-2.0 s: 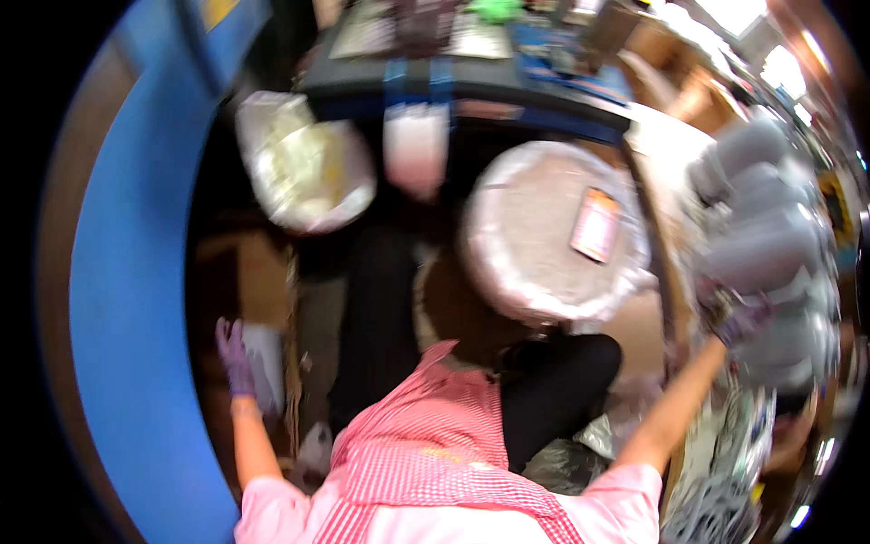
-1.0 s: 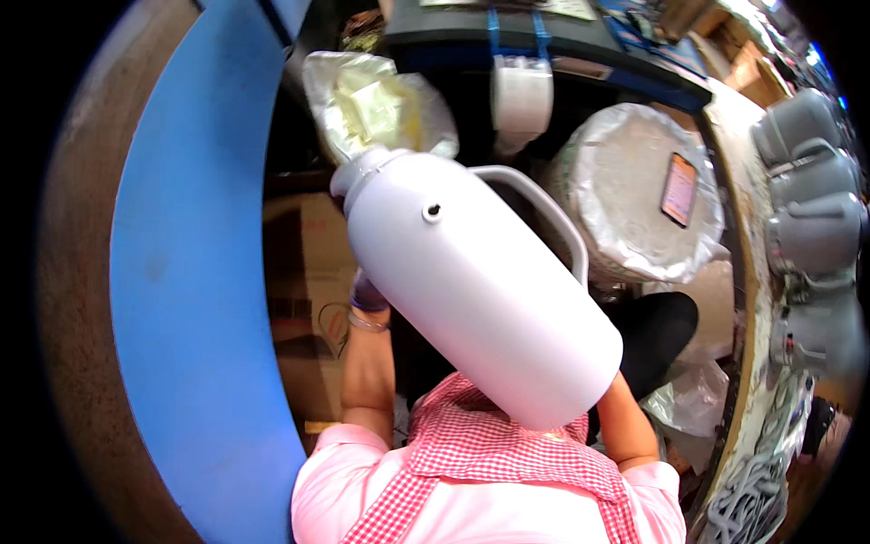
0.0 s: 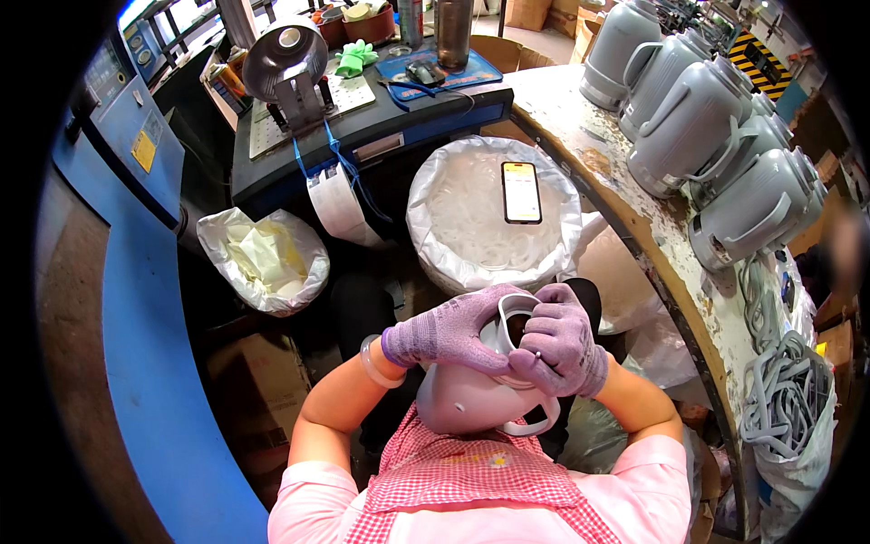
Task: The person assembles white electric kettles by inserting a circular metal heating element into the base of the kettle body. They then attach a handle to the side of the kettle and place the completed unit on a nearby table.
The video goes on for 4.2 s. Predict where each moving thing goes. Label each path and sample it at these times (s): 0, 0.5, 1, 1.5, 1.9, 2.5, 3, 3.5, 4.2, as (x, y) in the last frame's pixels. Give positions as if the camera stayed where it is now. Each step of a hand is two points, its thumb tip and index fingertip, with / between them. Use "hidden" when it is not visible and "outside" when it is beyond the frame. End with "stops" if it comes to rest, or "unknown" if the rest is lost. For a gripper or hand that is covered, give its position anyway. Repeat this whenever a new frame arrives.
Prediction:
white kettle body: (476, 381) (443, 322) (414, 315) (461, 334) (442, 316) (416, 313) (422, 311) (428, 317) (449, 262)
plastic moulding scrap: (523, 333) (686, 39) hidden hidden hidden hidden hidden hidden hidden
translucent sealing ring: hidden hidden hidden (482, 298) (453, 325) (453, 331) hidden hidden hidden
left hand: (513, 372)/(539, 304) (433, 337)/(430, 256) (425, 339)/(395, 270) (467, 369)/(454, 296) (476, 347)/(445, 291) (478, 350)/(450, 295) (469, 359)/(449, 297) (472, 363)/(453, 305) (410, 381)/(344, 322)
right hand: (515, 358)/(526, 356) (661, 50)/(670, 36) (481, 173)/(485, 170) (504, 334)/(494, 314) (478, 347)/(458, 336) (467, 345)/(451, 333) (481, 355)/(467, 346) (483, 354)/(458, 351) (529, 176)/(513, 173)

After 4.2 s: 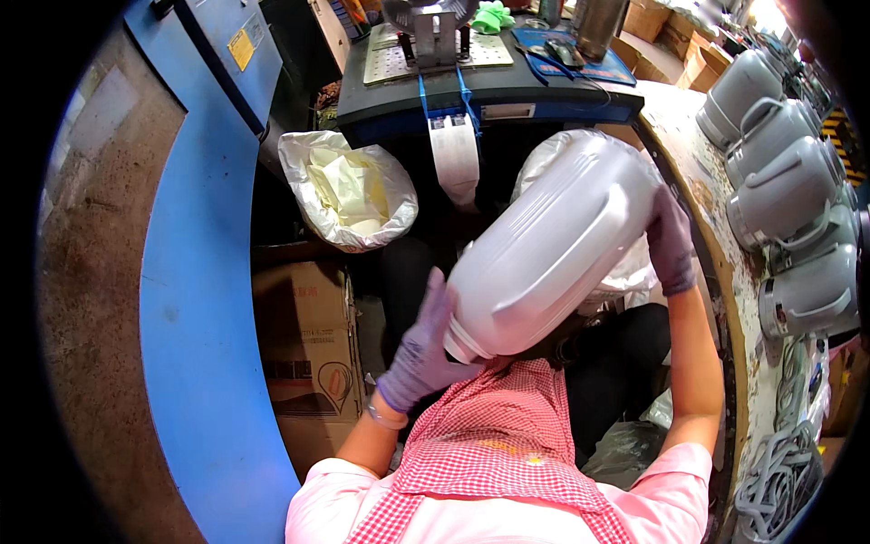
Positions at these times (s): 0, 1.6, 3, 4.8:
white kettle body: (555, 248) (517, 271) (515, 268) outside
white kettle body: (430, 11) (430, 11) (430, 11) (268, 83)
sticker label: hidden (442, 214) (564, 205) hidden
left hand: (484, 356)/(441, 279) (496, 359)/(458, 308) (491, 360)/(459, 306) (322, 170)/(296, 160)
right hand: (654, 190)/(637, 181) (471, 224)/(462, 220) (588, 203)/(590, 192) outside

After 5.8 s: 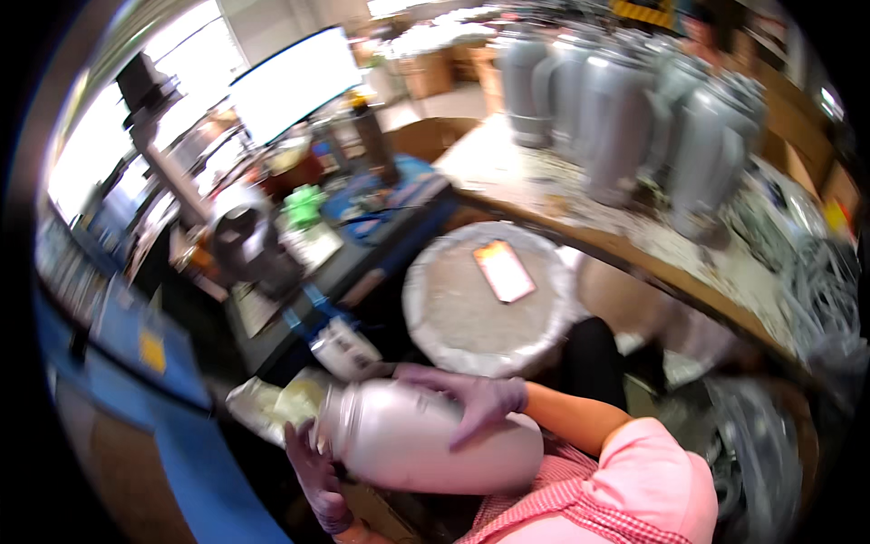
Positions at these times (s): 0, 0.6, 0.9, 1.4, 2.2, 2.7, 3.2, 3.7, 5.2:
white kettle body: (428, 435) (545, 450) (532, 450) (552, 446) (527, 475) (529, 486) (532, 490) (562, 488) (526, 431)
U-shaped carry handle: hidden (769, 232) (739, 227) (719, 257) (718, 270) (527, 347) (483, 405) (525, 387) (394, 503)
left hand: (346, 501)/(320, 423) (455, 476)/(427, 401) (444, 468)/(400, 413) (479, 473)/(439, 420) (506, 518)/(465, 483) (537, 531)/(518, 529) (551, 522)/(514, 510) (517, 465)/(537, 451) (391, 454)/(379, 430)
right hand: (450, 442)/(400, 376) (777, 262)/(790, 251) (744, 247)/(753, 244) (733, 244)/(733, 221) (719, 245)/(721, 225) (584, 359)/(575, 376) (533, 389)/(524, 411) (614, 367)/(608, 400) (723, 455)/(731, 436)

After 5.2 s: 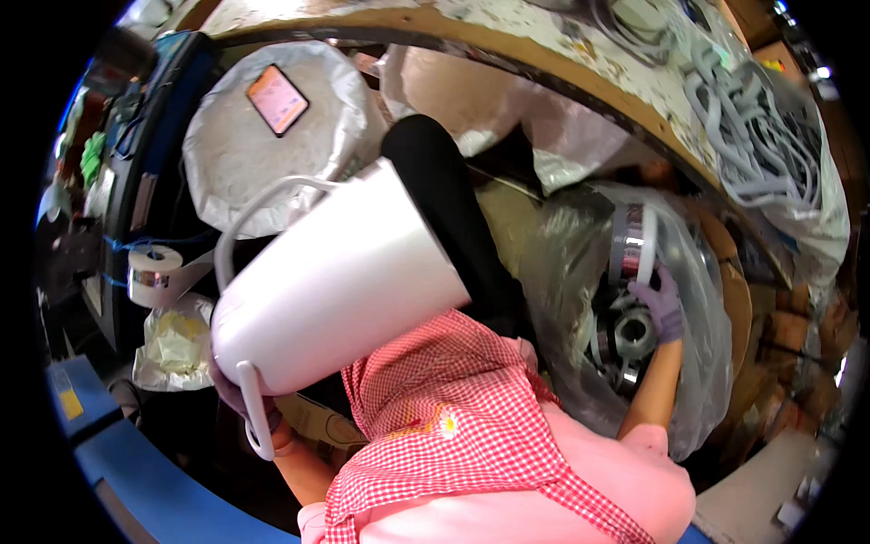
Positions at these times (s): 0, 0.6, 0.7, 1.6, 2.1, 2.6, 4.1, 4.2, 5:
white kettle body: (340, 286) (330, 313) (336, 310) (362, 339) (278, 281) (272, 365) outside stops
U-shaped carry handle: (256, 415) (251, 402) (254, 396) (250, 378) (200, 419) (128, 477) hidden hidden hidden
round base with chrome band: (632, 245) (514, 213) (525, 205) (549, 270) (487, 160) (432, 257) outside stops
left hand: (227, 364)/(212, 340) (258, 344)/(246, 326) (266, 338)/(252, 320) (252, 332)/(269, 309) (212, 334)/(181, 328) (226, 490)/(157, 438) (199, 310)/(221, 273) (202, 297)/(226, 263) (177, 332)/(198, 293)
right hand: (629, 285)/(637, 259) (491, 335)/(491, 253) (502, 336)/(494, 228) (516, 347)/(470, 266) (465, 266)/(445, 157) (409, 270)/(377, 228) (571, 256)/(565, 243) (594, 304)/(594, 307) (631, 285)/(642, 286)

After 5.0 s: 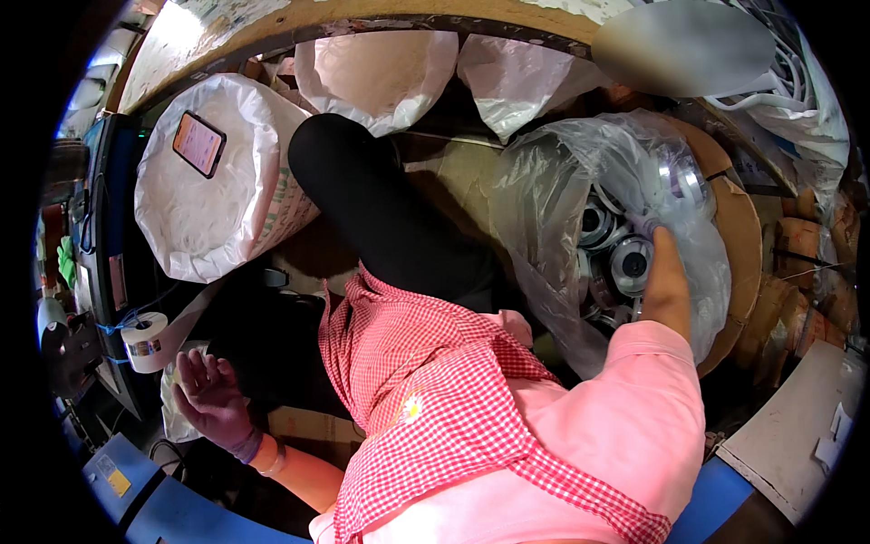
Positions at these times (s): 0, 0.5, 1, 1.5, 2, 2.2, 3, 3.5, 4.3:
white kettle body: hidden hidden hidden (397, 505) (399, 500) (391, 475) (245, 416) (281, 398) (188, 411)
plastic moulding scrap: hidden hidden hidden hidden hidden hidden (173, 443) (209, 343) hidden
left hand: (174, 391)/(180, 351) (266, 449)/(267, 438) (462, 438)/(472, 443) (374, 480)/(386, 497) (395, 478)/(401, 480) (383, 455)/(383, 456) (199, 475)/(176, 406) (277, 357)/(208, 273) (195, 436)/(154, 379)
right hand: (625, 217)/(638, 215) (521, 138)/(507, 109) (356, 147)/(328, 130) (325, 168)/(306, 157) (299, 192)/(289, 186) (292, 231)/(279, 226) (345, 263)/(315, 265) (281, 402)/(226, 355) unknown

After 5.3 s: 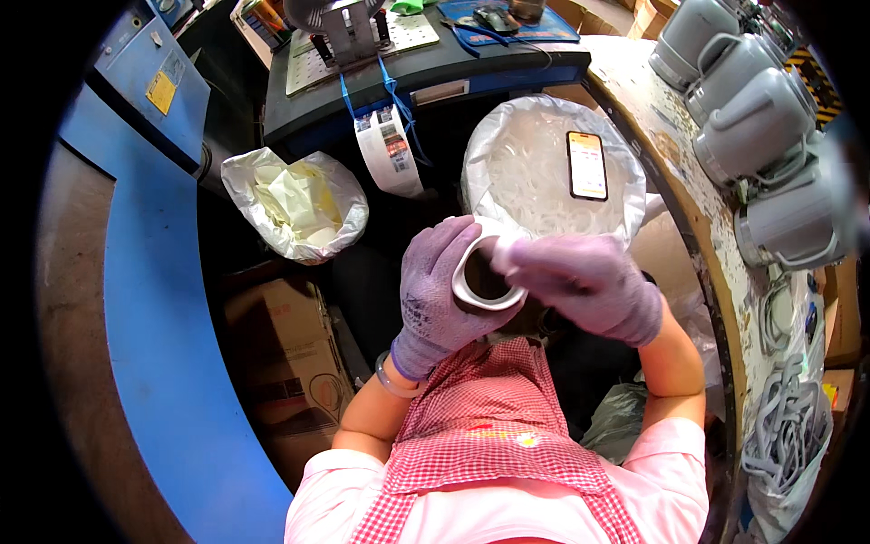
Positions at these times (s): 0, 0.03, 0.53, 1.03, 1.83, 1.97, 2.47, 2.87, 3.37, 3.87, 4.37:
white kettle body: (487, 272) (489, 274) (479, 282) (490, 287) (514, 291) (507, 287) (453, 276) (502, 245) (493, 250) (489, 253) (475, 255)
translucent sealing ring: (503, 254) (493, 270) (509, 297) hidden hidden hidden hidden hidden hidden hidden hidden
sticker label: hidden hidden hidden hidden hidden hidden hidden hidden (405, 141) (553, 189) (525, 177)
left hand: (512, 293)/(478, 226) (516, 296)/(482, 229) (532, 318)/(514, 258) (552, 320)/(530, 261) (545, 331)/(528, 271) (537, 322)/(515, 265) (464, 325)/(388, 244) (459, 359)/(411, 294) (468, 351)/(421, 301) (463, 354)/(415, 305) (459, 352)/(406, 302)
right hand: (533, 280)/(511, 250) (525, 290)/(503, 269) (522, 314)/(505, 299) (533, 314)/(519, 302) (530, 331)/(511, 322) (523, 318)/(505, 311) (543, 388)/(530, 345) (606, 156)/(601, 139) (398, 131)/(397, 120) (583, 196)/(579, 203) (553, 183)/(551, 192)

